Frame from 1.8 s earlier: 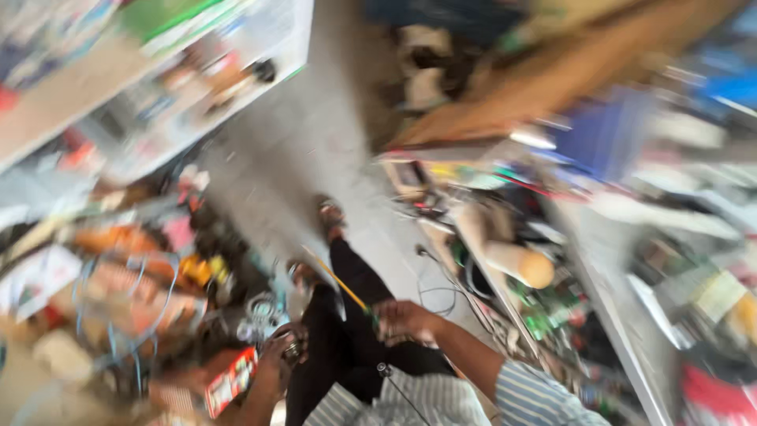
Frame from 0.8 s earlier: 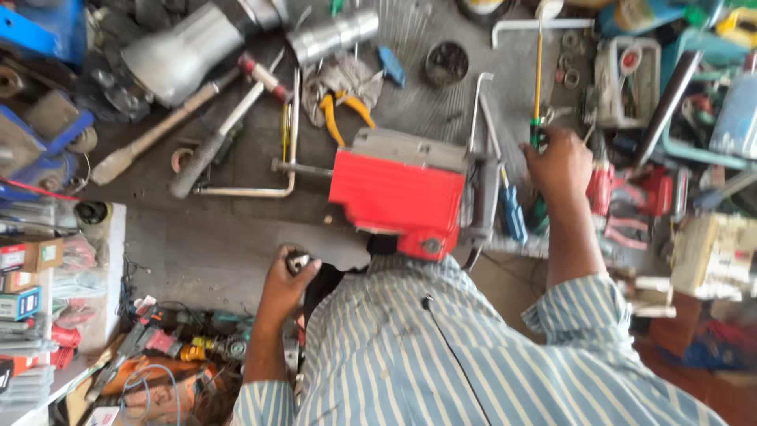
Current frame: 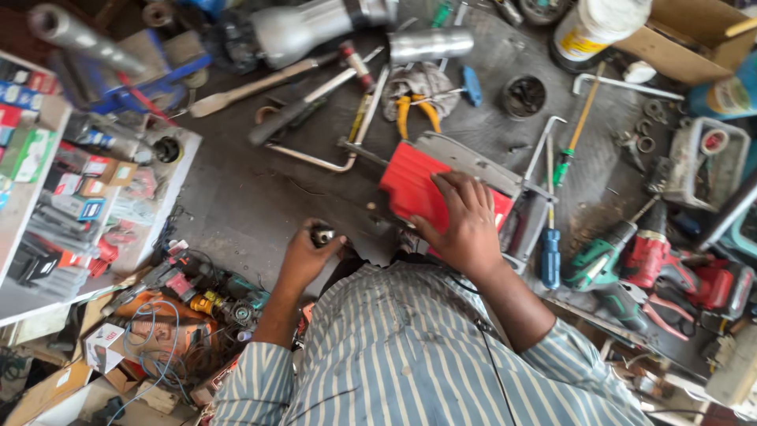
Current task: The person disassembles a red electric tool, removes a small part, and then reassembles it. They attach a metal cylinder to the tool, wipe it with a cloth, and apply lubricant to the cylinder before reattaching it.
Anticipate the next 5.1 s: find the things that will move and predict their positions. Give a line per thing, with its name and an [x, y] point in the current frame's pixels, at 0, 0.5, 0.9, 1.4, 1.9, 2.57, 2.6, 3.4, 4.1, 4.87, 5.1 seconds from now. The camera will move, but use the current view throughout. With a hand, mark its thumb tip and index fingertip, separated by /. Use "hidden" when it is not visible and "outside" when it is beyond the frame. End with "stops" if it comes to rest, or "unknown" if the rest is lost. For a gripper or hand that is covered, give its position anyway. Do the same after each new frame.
red electric demolition hammer: [452, 199] [474, 204] [485, 219] [468, 225] [465, 225] [457, 229] stops
small metal piston: [322, 237] [295, 257] [296, 247] [346, 224] [347, 229] [332, 230] stops
left hand: [342, 239]/[326, 228] [312, 261]/[301, 252] [309, 249]/[310, 241] [339, 224]/[336, 212] [343, 185]/[354, 171] [339, 217]/[335, 213] [338, 217]/[335, 213] [331, 206]/[322, 197] [345, 203]/[329, 198] [342, 206]/[333, 201] [341, 206]/[335, 200]
right hand: [417, 217]/[438, 175] [383, 191]/[385, 133] [398, 217]/[385, 172] [351, 236]/[354, 219] [344, 234]/[353, 216] [332, 238]/[333, 223] [330, 238]/[330, 224] [327, 231]/[332, 224] [331, 233]/[333, 223] [326, 238]/[329, 229] [327, 237]/[329, 230]

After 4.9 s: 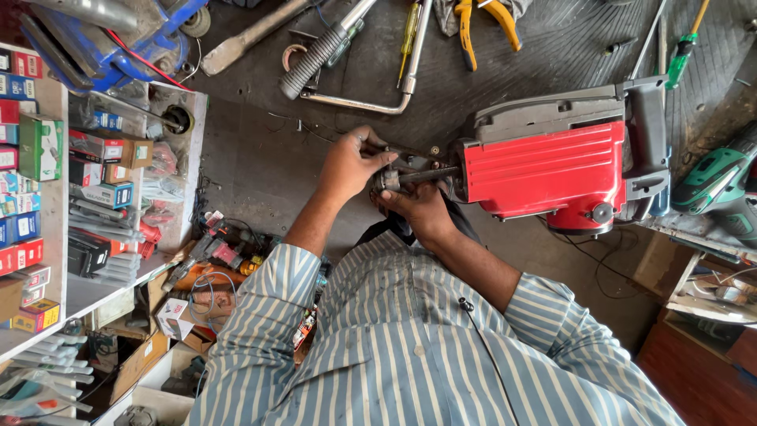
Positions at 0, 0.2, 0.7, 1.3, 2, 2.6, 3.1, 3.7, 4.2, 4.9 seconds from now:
small steel piston pin: [374, 150] [371, 150] [374, 150] [375, 151] [360, 156] [361, 181] [402, 191] [395, 186] stops
left hand: [396, 156]/[384, 151] [394, 155]/[386, 150] [393, 157]/[381, 152] [399, 153]/[394, 142] [369, 163]/[367, 139] [366, 191]/[363, 188] [402, 198]/[405, 189] [395, 195]/[396, 187] [408, 203]/[368, 169] [399, 204]/[389, 158]
right hand: [385, 195]/[385, 184] [386, 194]/[385, 186] [386, 195]/[387, 186] [389, 196]/[390, 184] [393, 186]/[395, 171] [395, 188]/[394, 171] [404, 174]/[398, 171] [400, 173]/[392, 172] [400, 173]/[391, 163] [398, 190]/[391, 189]

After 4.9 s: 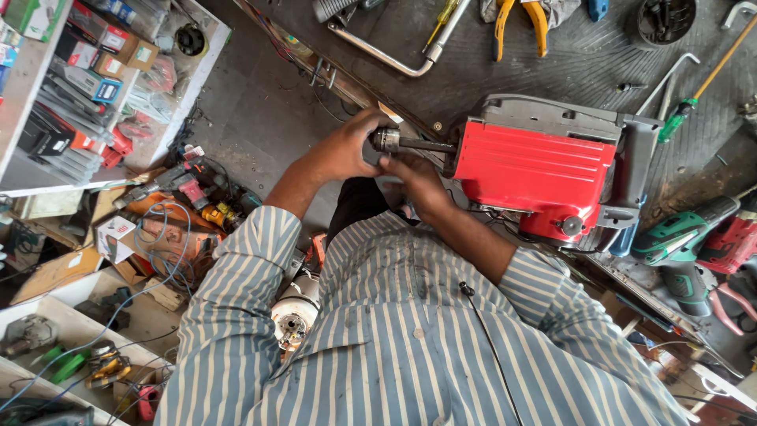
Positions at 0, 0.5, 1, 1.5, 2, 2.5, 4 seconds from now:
dirty grey cloth: [539, 11] [539, 11] [539, 11] [539, 11] [539, 11] outside [574, 222]
left hand: [386, 172]/[392, 123] [382, 174]/[390, 125] [385, 175]/[390, 127] [389, 160]/[391, 126] [386, 158]/[387, 121] [362, 112]/[359, 89] [518, 272]/[543, 232]
right hand: [389, 159]/[383, 158] [388, 165]/[380, 170] [392, 158]/[381, 167] [398, 213]/[389, 199] [454, 218]/[443, 198] outside [733, 190]/[605, 146]

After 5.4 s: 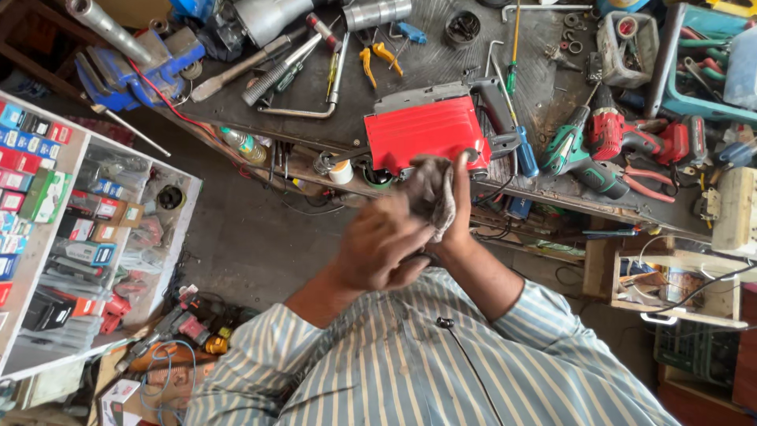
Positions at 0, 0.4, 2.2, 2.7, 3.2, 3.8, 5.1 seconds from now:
red electric demolition hammer: [428, 133] [428, 133] [428, 133] [428, 133] [428, 133] [426, 145] [373, 274]
dirty grey cloth: [431, 195] [456, 171] [386, 226] [410, 226] [373, 203] [358, 174] hidden
small oil bottle with nozzle: hidden hidden hidden [363, 85] [348, 112] stops
left hand: [437, 254]/[438, 207] [446, 178]/[430, 163] [355, 210]/[362, 208] [385, 202]/[391, 200] [354, 176]/[363, 178] [327, 161]/[344, 152] [396, 272]/[390, 258]
right hand: [466, 167]/[416, 178] [503, 177]/[416, 188] unknown

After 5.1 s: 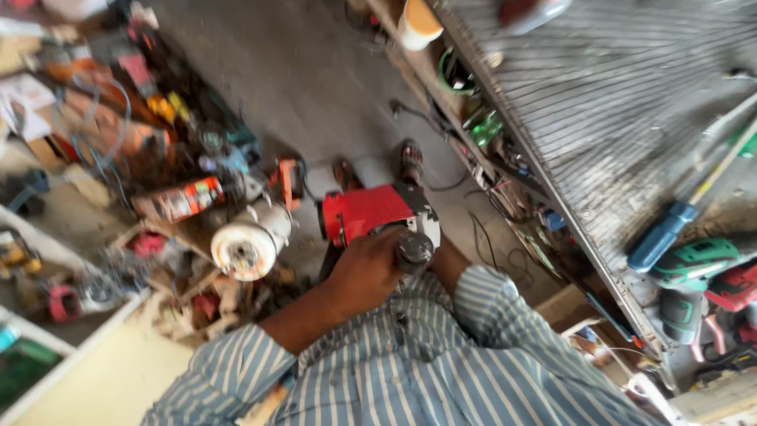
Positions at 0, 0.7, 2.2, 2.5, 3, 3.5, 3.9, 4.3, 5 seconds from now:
red electric demolition hammer: [376, 217] [373, 187] [380, 189] stops
small metal piston: [414, 250] [414, 250] [398, 219] [400, 211] [395, 212] [381, 212] [368, 215] [347, 204] hidden
dirty grey cloth: hidden hidden [384, 219] [384, 213] [370, 211] [344, 213] [338, 235] [356, 230] [422, 164]
left hand: [406, 261]/[411, 240] [396, 219]/[398, 217] [390, 205]/[391, 202] [398, 205]/[398, 198] [376, 193]/[371, 190] [343, 184]/[349, 187] [335, 210]/[343, 212] [355, 213]/[341, 210] [422, 199]/[419, 159]
right hand: [408, 173]/[376, 176] [381, 165]/[365, 178] [385, 203]/[383, 206] [392, 201]/[388, 203] [382, 202]/[383, 205] [369, 201]/[376, 200] [364, 207]/[369, 204] [365, 219]/[365, 212] [446, 146]/[414, 150]

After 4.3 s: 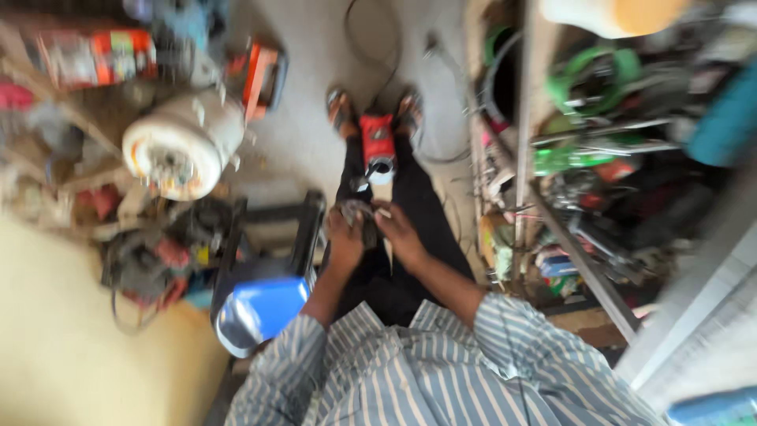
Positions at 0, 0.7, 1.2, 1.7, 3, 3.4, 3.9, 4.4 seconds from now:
dirty grey cloth: [358, 220] [560, 268] outside stops
left hand: [366, 201]/[346, 186] [563, 344]/[608, 310] outside outside outside outside outside outside
right hand: [374, 210]/[372, 195] [598, 252]/[545, 228] outside unknown

